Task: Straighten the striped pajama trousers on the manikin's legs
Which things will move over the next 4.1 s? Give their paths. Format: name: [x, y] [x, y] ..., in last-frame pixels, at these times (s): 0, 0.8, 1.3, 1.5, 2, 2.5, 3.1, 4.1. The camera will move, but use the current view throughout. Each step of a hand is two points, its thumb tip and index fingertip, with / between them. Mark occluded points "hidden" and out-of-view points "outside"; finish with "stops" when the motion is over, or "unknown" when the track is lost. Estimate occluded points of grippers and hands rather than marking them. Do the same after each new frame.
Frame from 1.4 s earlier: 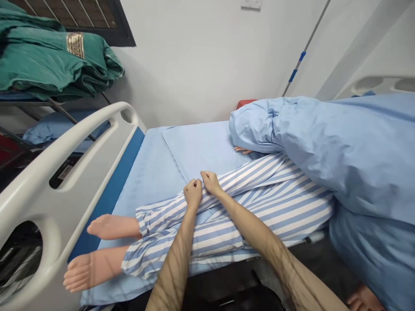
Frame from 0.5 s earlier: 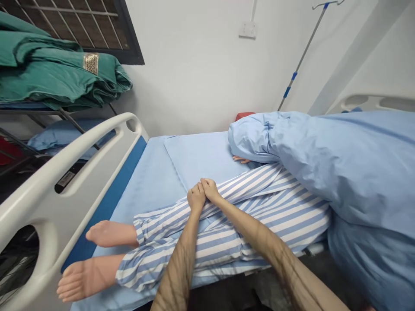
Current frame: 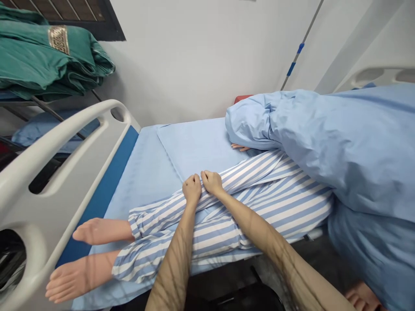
left hand: [195, 177]/[198, 186] [201, 171]/[204, 181] [203, 174]/[205, 183] [204, 174]/[206, 184] [212, 166]/[214, 176] [220, 171]/[222, 177] [221, 171]/[224, 180] [156, 204]/[160, 206]
right hand: [202, 174]/[204, 183] [204, 170]/[205, 180] [208, 160]/[212, 172] [216, 165]/[217, 173] [219, 162]/[219, 172] [222, 158]/[225, 167] [232, 159]/[235, 168] [183, 186]/[191, 195]

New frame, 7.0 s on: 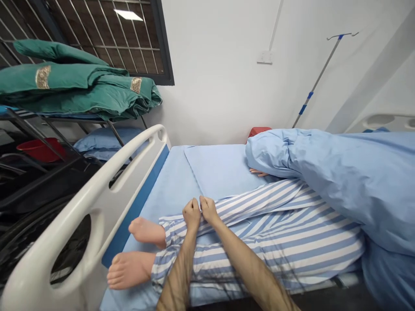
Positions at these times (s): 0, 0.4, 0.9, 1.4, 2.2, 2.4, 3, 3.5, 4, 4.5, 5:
blue and white striped pajama trousers: [254, 236] [259, 233] [261, 235] [261, 232] [260, 234] [258, 233] [256, 231] [260, 232] [257, 232] stops
left hand: [196, 198]/[199, 207] [196, 199]/[201, 208] [199, 199]/[200, 210] [207, 190]/[209, 200] [209, 199]/[210, 207] [210, 200]/[210, 207] [215, 192]/[217, 200] [215, 195]/[217, 202] [218, 195]/[218, 204] [222, 189]/[225, 198] [224, 192]/[226, 202]
right hand: [202, 195]/[202, 206] [199, 192]/[203, 203] [211, 192]/[215, 203] [214, 189]/[215, 200] [214, 188]/[218, 198] [218, 189]/[220, 199] [220, 187]/[221, 197] [217, 180]/[220, 191] [223, 185]/[225, 195] [226, 184]/[226, 193] [226, 183]/[230, 192]

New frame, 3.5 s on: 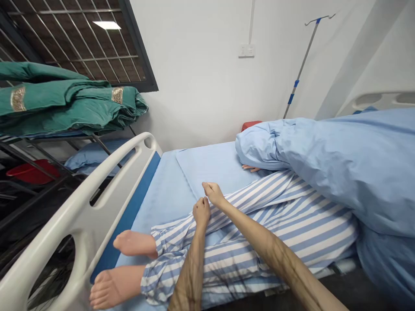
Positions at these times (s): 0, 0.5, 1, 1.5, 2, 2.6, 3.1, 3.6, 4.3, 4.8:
left hand: [204, 198]/[206, 205] [207, 198]/[207, 207] [210, 191]/[213, 200] [212, 194]/[215, 204] [214, 195]/[214, 206] [223, 184]/[226, 194] [227, 192]/[229, 200] [228, 192]/[229, 202] [232, 186]/[235, 191] [233, 187]/[236, 193]
right hand: [202, 183]/[207, 194] [211, 187]/[214, 197] [213, 185]/[215, 195] [213, 184]/[217, 193] [221, 189]/[224, 199] [231, 179]/[233, 189] [228, 177]/[232, 187] [235, 179]/[238, 188] [235, 177]/[239, 186] [241, 170]/[247, 179]

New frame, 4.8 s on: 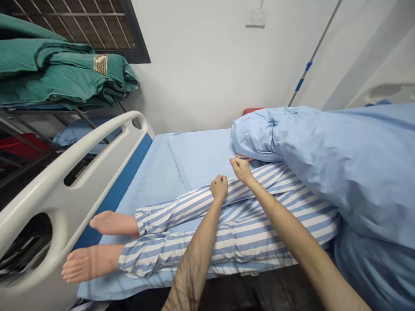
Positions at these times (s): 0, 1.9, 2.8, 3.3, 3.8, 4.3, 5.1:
blue and white striped pajama trousers: [235, 222] [224, 234] [233, 230] [230, 232] [229, 239] stops
left hand: [222, 177]/[225, 184] [140, 225]/[143, 241] [157, 230]/[162, 239] [162, 224]/[166, 236] [165, 227]/[172, 230] [160, 217]/[162, 232] [177, 225]/[181, 234]
right hand: [231, 161]/[236, 170] [154, 228]/[156, 241] [160, 235]/[164, 245] [170, 223]/[174, 237] [151, 231]/[162, 245] [175, 226]/[179, 240] [172, 222]/[179, 237]

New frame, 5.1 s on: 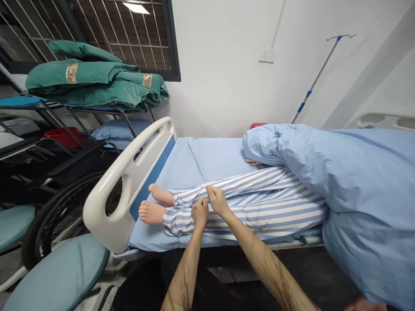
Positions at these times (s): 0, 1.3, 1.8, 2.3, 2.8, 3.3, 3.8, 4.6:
left hand: [204, 199]/[207, 206] [210, 200]/[211, 209] [216, 191]/[214, 203] [219, 198]/[220, 207] [222, 198]/[221, 208] [231, 199]/[232, 208] [230, 199]/[231, 209] unknown
right hand: [208, 189]/[211, 200] [220, 193]/[221, 203] [223, 194]/[224, 204] [227, 189]/[229, 200] [229, 196]/[230, 206] [234, 193]/[235, 202] [241, 195]/[241, 206] unknown

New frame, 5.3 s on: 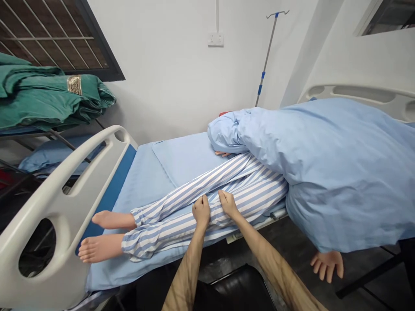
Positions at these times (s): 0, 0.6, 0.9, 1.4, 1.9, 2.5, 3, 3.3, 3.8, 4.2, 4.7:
left hand: [204, 196]/[206, 206] [220, 193]/[225, 201] [220, 193]/[223, 203] [219, 192]/[219, 203] [156, 213]/[156, 225] [154, 215]/[159, 221] [135, 206]/[132, 220] [152, 215]/[155, 223] [156, 216]/[159, 221] [150, 210]/[147, 222] [164, 215]/[168, 219]
right hand: [219, 191]/[222, 201] [224, 186]/[226, 196] [230, 182]/[232, 193] [231, 186]/[234, 196] [230, 187]/[235, 197] [145, 211]/[150, 224] [155, 213]/[158, 225] [156, 214]/[158, 225] [157, 215]/[161, 225] [161, 212]/[166, 223] [163, 212]/[167, 221]

